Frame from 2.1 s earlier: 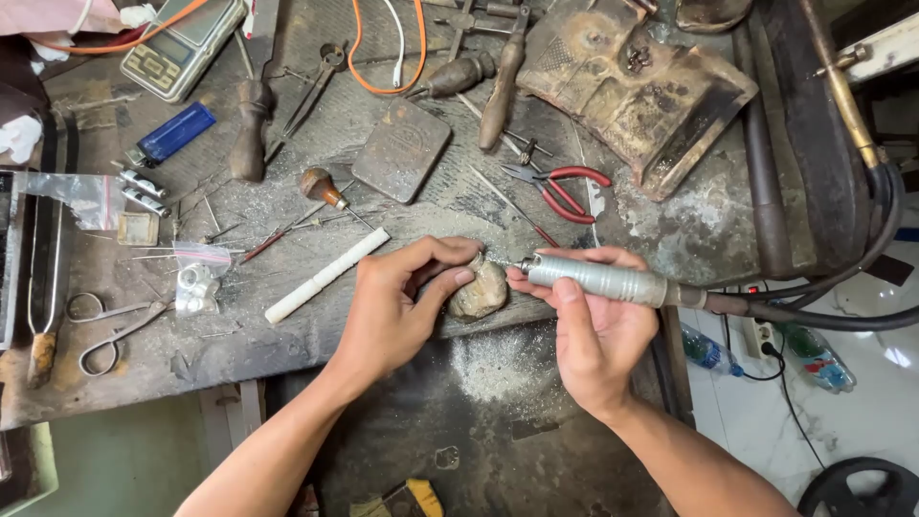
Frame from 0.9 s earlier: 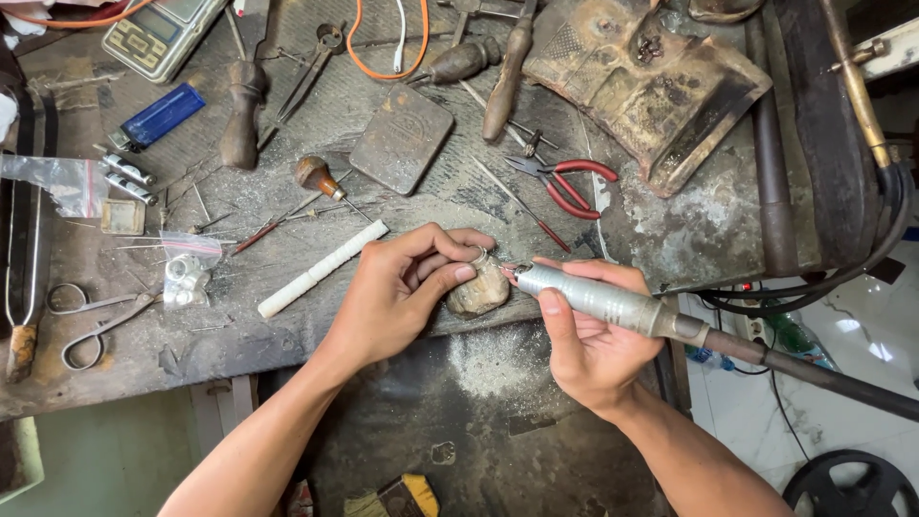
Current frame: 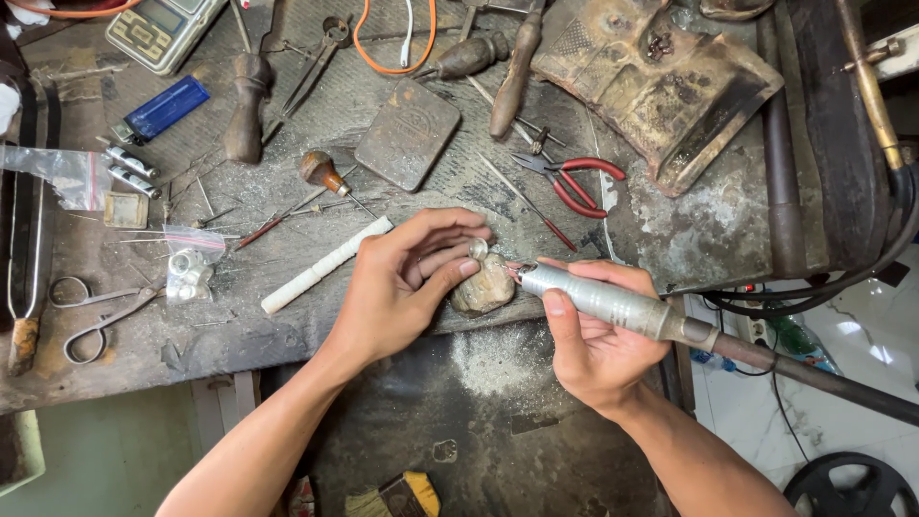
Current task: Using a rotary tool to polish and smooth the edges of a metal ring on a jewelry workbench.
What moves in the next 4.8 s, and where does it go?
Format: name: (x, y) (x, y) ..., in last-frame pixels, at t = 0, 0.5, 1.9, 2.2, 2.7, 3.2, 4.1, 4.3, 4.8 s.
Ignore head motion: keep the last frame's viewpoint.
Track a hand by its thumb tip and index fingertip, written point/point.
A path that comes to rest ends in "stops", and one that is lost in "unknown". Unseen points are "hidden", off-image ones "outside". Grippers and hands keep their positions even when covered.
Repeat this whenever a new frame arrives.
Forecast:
silver rotary tool handpiece: (597, 299) (610, 285) (602, 276) (601, 276) (608, 276) (598, 276) (590, 269) (667, 277) (596, 273)
left hand: (481, 265)/(484, 226) (483, 263)/(489, 247) (483, 262)/(476, 265) (483, 261)/(476, 264) (481, 261)/(476, 264) (480, 260)/(475, 263) (482, 262)/(474, 265) (476, 254)/(452, 263) (478, 256)/(456, 265)
right hand: (548, 289)/(573, 268) (560, 278)/(579, 254) (554, 268)/(568, 245) (554, 267)/(566, 246) (553, 263)/(570, 244) (544, 265)/(560, 244) (537, 264)/(564, 239) (607, 265)/(640, 242) (539, 266)/(568, 249)

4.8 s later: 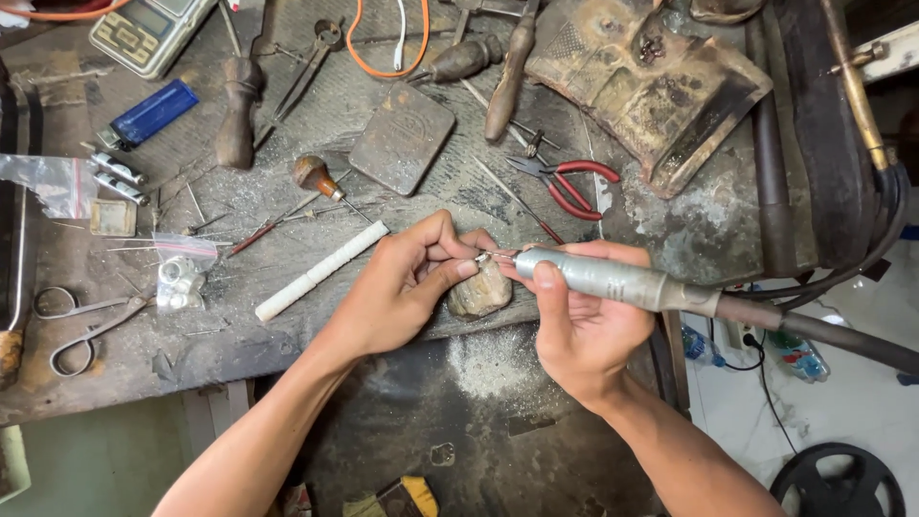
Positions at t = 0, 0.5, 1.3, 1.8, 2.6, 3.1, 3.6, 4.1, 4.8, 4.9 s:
right hand: (537, 270)/(565, 253) (539, 267)/(564, 250) (538, 264)/(565, 250) (533, 266)/(560, 249) (539, 264)/(564, 250) (531, 266)/(558, 249) (524, 268)/(546, 252) stops

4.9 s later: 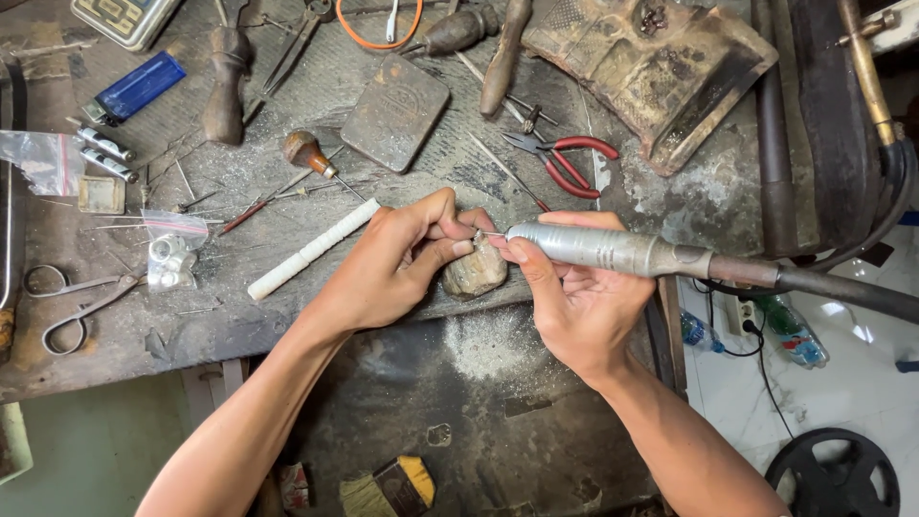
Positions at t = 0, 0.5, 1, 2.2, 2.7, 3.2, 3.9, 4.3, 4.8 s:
silver rotary tool handpiece: (584, 247) (587, 245) (613, 262) (581, 255) (588, 253) (580, 245) stops
right hand: (513, 248)/(541, 222) (517, 244)/(542, 222) (556, 256)/(581, 219) (517, 254)/(540, 227) (523, 249)/(543, 224) (512, 243)/(533, 218) (509, 245)/(528, 221) (508, 248)/(529, 220) (520, 245)/(537, 224)

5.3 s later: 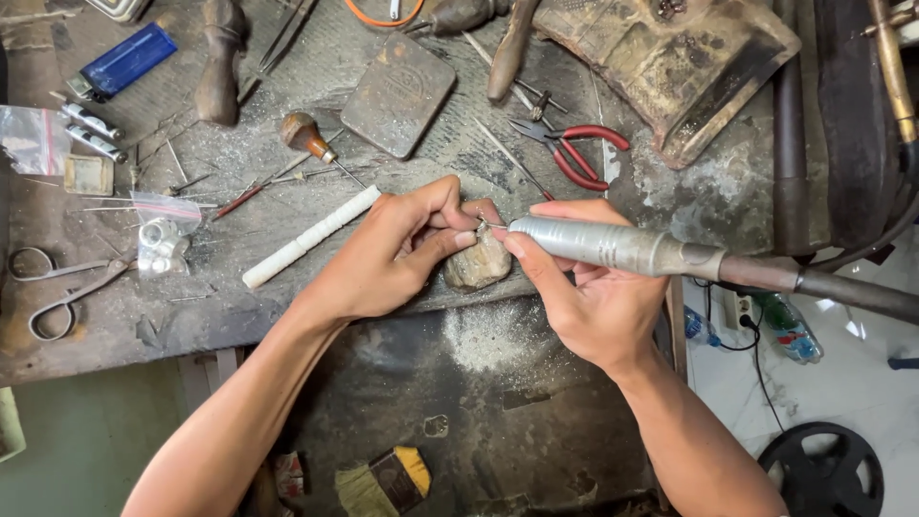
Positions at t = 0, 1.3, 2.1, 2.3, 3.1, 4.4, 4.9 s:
silver rotary tool handpiece: (590, 243) (629, 262) (626, 254) (636, 241) (629, 251) (601, 268) (590, 269)
small silver ring: (481, 228) (479, 225) (455, 198) (469, 216) (476, 216) (483, 225) (487, 232)
left hand: (471, 228)/(444, 238) (467, 227)/(455, 233) (439, 195)/(459, 185) (466, 224)/(464, 209) (471, 228)/(480, 187) (475, 236)/(484, 219) (469, 230)/(462, 238)
right hand: (513, 243)/(535, 215) (553, 252)/(574, 216) (572, 257)/(597, 218) (598, 246)/(620, 211) (598, 252)/(616, 233) (553, 266)/(585, 240) (535, 261)/(570, 230)

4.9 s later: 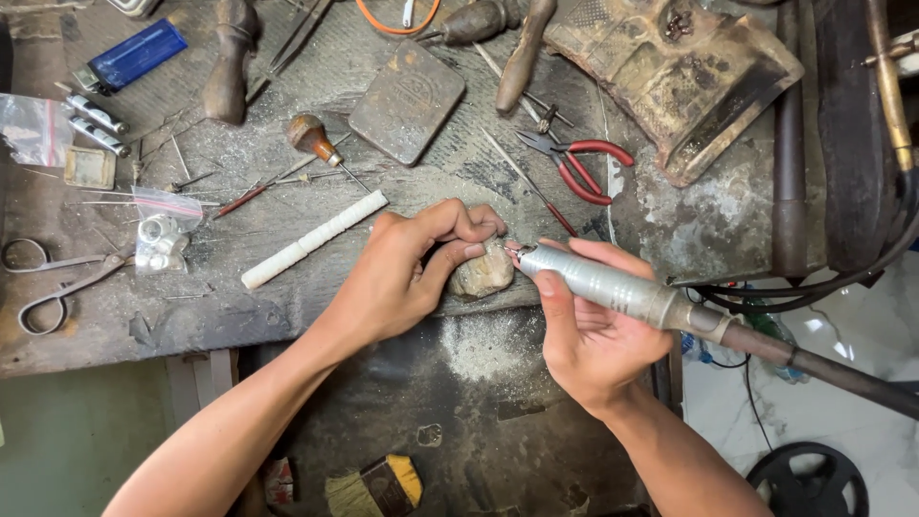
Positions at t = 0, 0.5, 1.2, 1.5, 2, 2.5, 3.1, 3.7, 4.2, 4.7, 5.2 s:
silver rotary tool handpiece: (593, 281) (590, 292) (591, 290) (591, 289) (601, 289) (596, 287) (590, 297) (580, 184) (473, 185) (630, 273) (614, 278)
small silver ring: (491, 241) (492, 243) (490, 244) (490, 242) (486, 238) (489, 240) (491, 245) (500, 281) (489, 256) (480, 235) (475, 224)
left hand: (473, 238)/(466, 246) (470, 240)/(463, 245) (474, 245)/(460, 248) (475, 246)/(461, 249) (477, 242)/(467, 245) (481, 246)/(462, 249) (470, 246)/(463, 247) (476, 289)/(501, 280) (516, 377)/(539, 367) (476, 241)/(487, 226) (472, 236)/(488, 213)
right hand: (538, 272)/(574, 242) (525, 276)/(556, 249) (523, 275)/(551, 249) (529, 278)/(554, 247) (536, 279)/(561, 250) (533, 277)/(558, 247) (521, 286)/(551, 253) (525, 198)/(524, 156) (420, 204)/(419, 174) (569, 267)/(584, 227) (562, 275)/(571, 242)

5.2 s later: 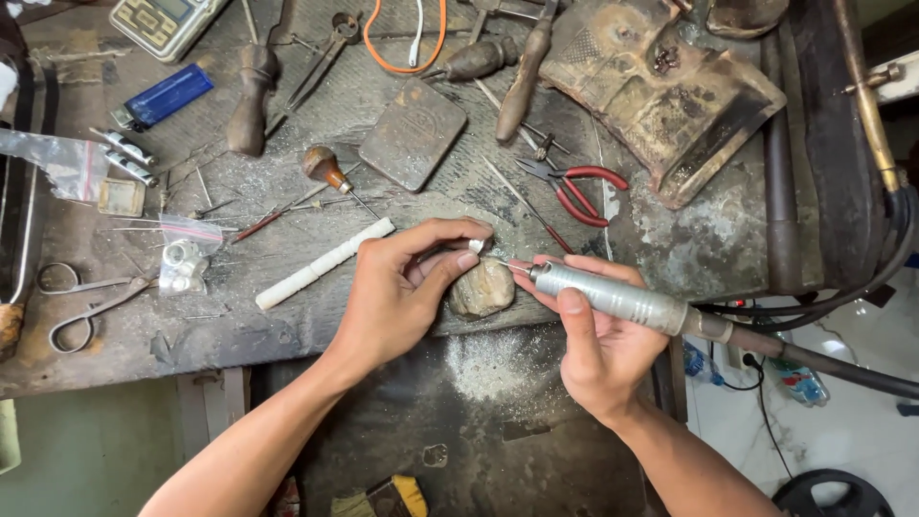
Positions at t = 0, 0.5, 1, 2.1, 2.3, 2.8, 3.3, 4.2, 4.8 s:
left hand: (474, 256)/(489, 235) (458, 240)/(467, 224) (455, 237)/(469, 224) (474, 264)/(479, 230) (474, 265)/(480, 231) (490, 270)/(490, 249) (480, 266)/(473, 269) (482, 262)/(460, 268) (483, 263)/(453, 270)
right hand: (560, 294)/(568, 262) (561, 290)/(568, 260) (558, 291)/(566, 261) (559, 292)/(577, 262) (558, 291)/(584, 268) (574, 288)/(596, 270) (557, 292)/(574, 259) stops

